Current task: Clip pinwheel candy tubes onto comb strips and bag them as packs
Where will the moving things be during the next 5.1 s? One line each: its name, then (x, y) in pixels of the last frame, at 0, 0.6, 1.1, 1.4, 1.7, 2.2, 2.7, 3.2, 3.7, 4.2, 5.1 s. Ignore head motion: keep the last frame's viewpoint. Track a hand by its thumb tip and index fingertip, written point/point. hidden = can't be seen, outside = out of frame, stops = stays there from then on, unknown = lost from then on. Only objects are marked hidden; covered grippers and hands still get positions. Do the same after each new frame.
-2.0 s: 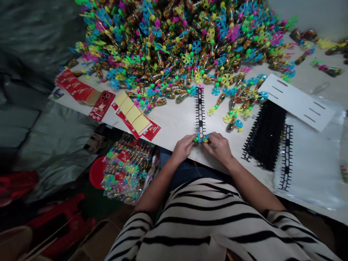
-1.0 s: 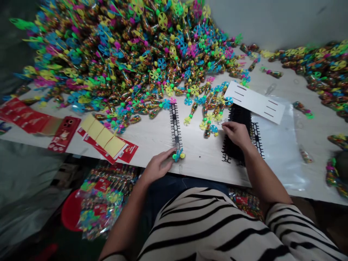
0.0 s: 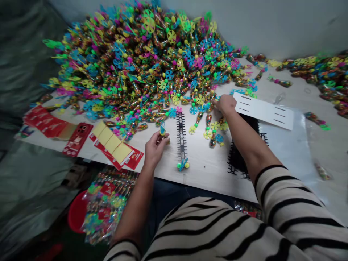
black plastic comb strip: (182, 138) (182, 138) (182, 143) (186, 142) (176, 149) (176, 149) (176, 149) (176, 149) (185, 148) (183, 145) (181, 148)
yellow-capped pinwheel candy tube: (162, 136) (172, 162) (177, 163) (181, 162) (181, 171) stops
yellow-capped pinwheel candy tube: hidden (195, 159) (188, 162) (187, 163) (187, 168) stops
pink-capped pinwheel candy tube: hidden hidden hidden hidden hidden (166, 91) (155, 123) (176, 160) (181, 160) (181, 159) (181, 164)
blue pinwheel candy tube: hidden hidden hidden hidden hidden (191, 85) (203, 115) (198, 148) (193, 156) (188, 157) (186, 162)
left hand: (169, 137)/(167, 133) (174, 162)/(175, 155) (178, 165)/(181, 156) (180, 165)/(184, 156) (168, 150)/(172, 144) (170, 92)/(172, 92) (161, 122)/(158, 125) (178, 162)/(180, 158) (182, 164)/(185, 156) (179, 161)/(183, 150) (169, 119)/(170, 116)

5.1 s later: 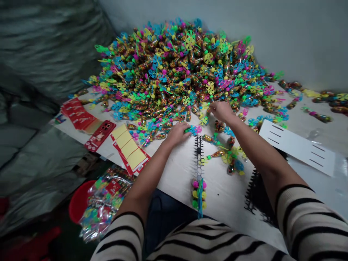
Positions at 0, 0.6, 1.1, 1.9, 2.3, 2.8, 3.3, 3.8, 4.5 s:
black plastic comb strip: (200, 166) (200, 166) (200, 166) (200, 166) (200, 166) (200, 166) (200, 172) stops
yellow-capped pinwheel candy tube: hidden (175, 107) (158, 129) (186, 164) (188, 170) (195, 179) (195, 181) stops
blue pinwheel candy tube: hidden hidden hidden hidden (205, 114) (212, 175) (209, 177) (208, 177) (203, 180)
left hand: (190, 132)/(191, 129) (177, 113)/(180, 103) (170, 129)/(166, 129) (190, 169)/(192, 167) (191, 174)/(192, 170) (194, 179)/(198, 172) (194, 180)/(198, 175) (195, 181)/(199, 176) (180, 134)/(185, 131)
right hand: (210, 111)/(208, 110) (183, 106)/(180, 103) (170, 88)/(174, 92) unknown

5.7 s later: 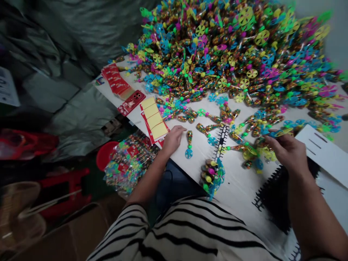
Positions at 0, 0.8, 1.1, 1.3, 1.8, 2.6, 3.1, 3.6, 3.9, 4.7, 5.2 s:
green-capped pinwheel candy tube: (189, 141) (212, 155) stops
yellow pinwheel candy tube: (264, 131) (230, 157) (230, 158) (228, 157) (227, 156) (222, 153) stops
left hand: (181, 134)/(188, 130) (211, 156)/(215, 156) (211, 155)/(214, 153) (211, 156)/(214, 153) (211, 156)/(214, 153) (209, 153)/(214, 150) (204, 147)/(206, 143) (202, 134)/(202, 126) (201, 125)/(202, 120) (250, 109)/(254, 110) (253, 114)/(250, 115)

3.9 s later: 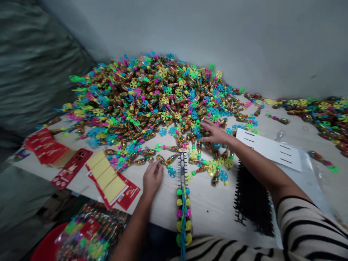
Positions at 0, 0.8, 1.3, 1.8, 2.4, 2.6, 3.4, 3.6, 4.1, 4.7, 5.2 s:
black plastic comb strip: (183, 194) (183, 194) (183, 194) (183, 194) (183, 194) (183, 194) (188, 196) (186, 200) (184, 204) (184, 202) (182, 208)
pink pinwheel candy tube: hidden (199, 135) (198, 140) (186, 151) (165, 172) (168, 173) (182, 183) (180, 186) (181, 191) (182, 187) (183, 192)
pink pinwheel candy tube: hidden (224, 134) (225, 138) (200, 153) (229, 126) (227, 124) (195, 181) (193, 185) (193, 191) (191, 185) (189, 188)
left hand: (163, 166)/(163, 159) (199, 134)/(203, 134) (201, 139)/(200, 140) (196, 158)/(196, 151) (170, 172)/(165, 169) (172, 174)/(169, 169) (181, 188)/(184, 180) (180, 191)/(183, 181) (179, 195)/(184, 185) (181, 193)/(186, 181) (145, 181)/(152, 172)
right hand: (201, 137)/(200, 122) (224, 138)/(222, 136) (224, 144)/(222, 144) (193, 159)/(194, 160) (227, 125)/(224, 124) (223, 126)/(227, 126) (194, 191)/(190, 183) (192, 194)/(189, 187) (192, 201)/(188, 195) (189, 195)/(182, 188) (188, 163)/(185, 159)

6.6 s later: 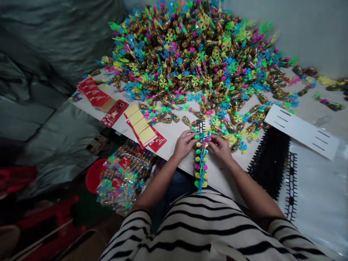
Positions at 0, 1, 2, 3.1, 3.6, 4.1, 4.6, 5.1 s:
pink-capped pinwheel candy tube: hidden (186, 116) (181, 122) (193, 133) (194, 136) stops
pinwheel candy tube: hidden hidden (206, 100) (204, 133) (207, 137) (203, 133) stops
blue pinwheel candy tube: hidden hidden hidden hidden hidden hidden (229, 116) (229, 105)
left hand: (197, 139)/(198, 134) (187, 115)/(189, 116) (185, 122)/(182, 121) (192, 136)/(195, 130) (192, 139)/(196, 132) (193, 136)/(197, 130) (198, 109)/(204, 108) (226, 112)/(227, 110)
right hand: (207, 142)/(206, 139) (213, 120)/(213, 122) (207, 97)/(208, 98) (202, 135)/(202, 134) (204, 139)/(204, 139) (201, 138)/(202, 137) (227, 117)/(234, 117) (229, 103)/(229, 105)

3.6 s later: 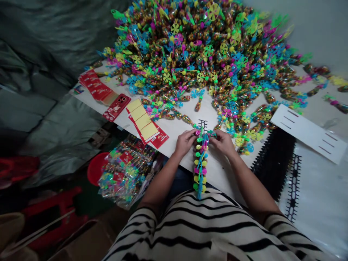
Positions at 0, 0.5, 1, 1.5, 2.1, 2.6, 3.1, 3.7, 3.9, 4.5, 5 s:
blue pinwheel candy tube: hidden hidden (234, 114) (236, 103) (191, 119) (196, 126) (198, 126) (199, 126) (199, 125) (204, 124) (204, 124)
pinwheel candy tube: hidden hidden hidden hidden (244, 111) (211, 126) (212, 126) (210, 127) (208, 126) (211, 126) (211, 126)
green-capped pinwheel candy tube: (198, 104) (198, 104) (198, 104) (198, 104) (198, 104) (198, 104) (198, 104) (198, 104) (198, 104) (199, 97) (198, 112)
left hand: (195, 137)/(199, 130) (196, 134)/(200, 128) (203, 106)/(209, 105) (232, 111)/(233, 108) (193, 123)/(194, 121) (197, 130)/(199, 126) (198, 130)/(200, 126) (199, 130)/(201, 128) (199, 128)/(202, 128) (203, 102)/(200, 97) (199, 116)/(201, 113)
right hand: (207, 137)/(208, 137) (204, 136)/(205, 135) (231, 116)/(239, 116) (236, 101)/(235, 104) (240, 114)/(241, 111) (208, 130)/(208, 130) (209, 129)/(210, 124) (207, 133)/(206, 129) (205, 130)/(205, 127) (236, 102)/(235, 96) (230, 109)/(230, 108)

